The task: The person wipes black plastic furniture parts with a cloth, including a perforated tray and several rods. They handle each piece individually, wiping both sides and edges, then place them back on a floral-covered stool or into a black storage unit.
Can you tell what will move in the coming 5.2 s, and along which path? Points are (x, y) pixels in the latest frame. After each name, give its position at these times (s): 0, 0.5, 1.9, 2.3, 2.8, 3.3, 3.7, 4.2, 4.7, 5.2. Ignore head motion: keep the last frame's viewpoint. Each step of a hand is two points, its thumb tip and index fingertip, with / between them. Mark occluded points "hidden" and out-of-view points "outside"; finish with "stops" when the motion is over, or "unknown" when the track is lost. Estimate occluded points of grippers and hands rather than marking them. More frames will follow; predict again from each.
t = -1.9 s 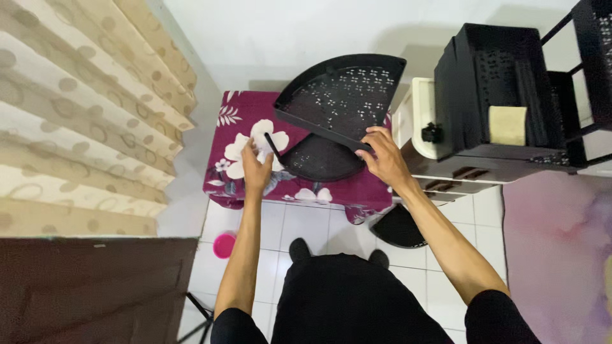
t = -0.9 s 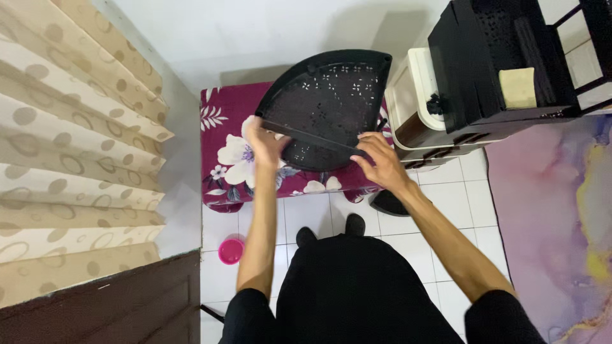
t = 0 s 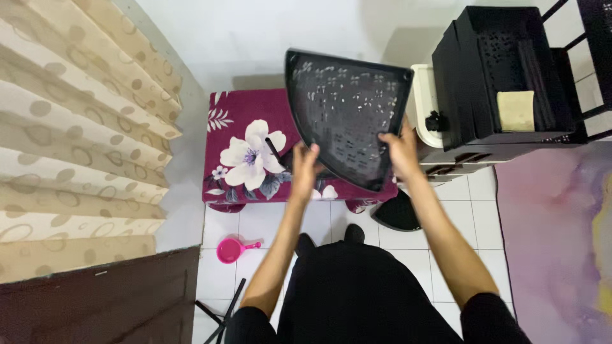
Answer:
black perforated corner tray: (348, 115) (352, 119) (366, 109) (384, 110) (421, 94) (407, 98) (399, 96) (381, 85) (343, 78) (331, 85)
black corner tray with attached rods: (290, 161) (290, 161) (211, 98) (262, 32) hidden hidden hidden hidden (426, 153) (393, 157)
left hand: (314, 148)/(309, 140) (312, 132)/(299, 128) (311, 113)/(308, 99) (344, 91)/(341, 75) (365, 86)/(364, 65) (363, 89)/(359, 73) (357, 87)/(351, 71) (340, 77)/(334, 46) (239, 102)/(239, 79) (242, 108)/(248, 95)
right hand: (383, 139)/(391, 112) (333, 163)/(333, 134) (376, 134)/(381, 111) (397, 136)/(411, 116) (423, 130)/(447, 108) (411, 132)/(432, 105) (405, 135)/(422, 106) (380, 127)/(389, 95) (455, 82)/(446, 63) (410, 60)/(406, 56)

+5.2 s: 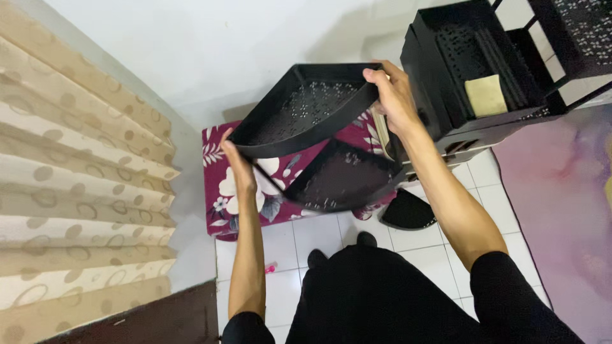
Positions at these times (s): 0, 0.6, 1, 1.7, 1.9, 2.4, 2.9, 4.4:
black perforated corner tray: (304, 110) (297, 142) (293, 145) (294, 149) (294, 149) (297, 152) (294, 170) (273, 156)
black corner tray with attached rods: (342, 178) (379, 152) (369, 166) (373, 164) (375, 163) (371, 171) (359, 204) (372, 131)
left hand: (227, 145)/(232, 132) (328, 161)/(312, 136) (309, 164)/(302, 151) (290, 164)/(299, 156) (293, 163)/(299, 158) (312, 153)/(293, 144) (307, 185)/(287, 160) (285, 144)/(260, 119)
right hand: (369, 76)/(365, 72) (312, 137)/(320, 116) (315, 164)/(317, 143) (324, 170)/(327, 164) (325, 172)/(327, 166) (318, 190)/(320, 183) (344, 152)/(344, 141) (334, 191)/(331, 174)

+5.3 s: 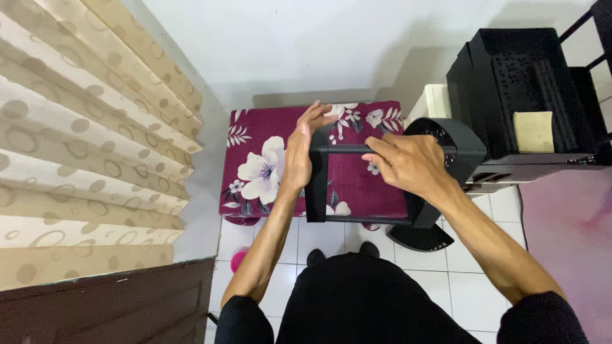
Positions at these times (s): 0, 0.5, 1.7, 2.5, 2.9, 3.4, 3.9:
black perforated corner tray: (318, 174) (314, 171) (317, 130) (333, 123) (329, 131) (329, 137) (329, 138)
black corner tray with attached rods: (446, 167) (442, 169) (417, 173) (376, 176) (347, 178) (340, 176) (338, 177)
left hand: (303, 124)/(327, 111) (307, 119)/(312, 130) (327, 162)/(304, 119) (317, 178)/(310, 163) (316, 175)/(316, 175) (319, 174)/(322, 172) (318, 174)/(321, 172)
right hand: (365, 158)/(370, 145) (361, 167)/(365, 154) (366, 108)/(365, 96) (409, 127)/(414, 120) (400, 137)/(412, 123) (379, 153)/(386, 141) (376, 153)/(384, 139)

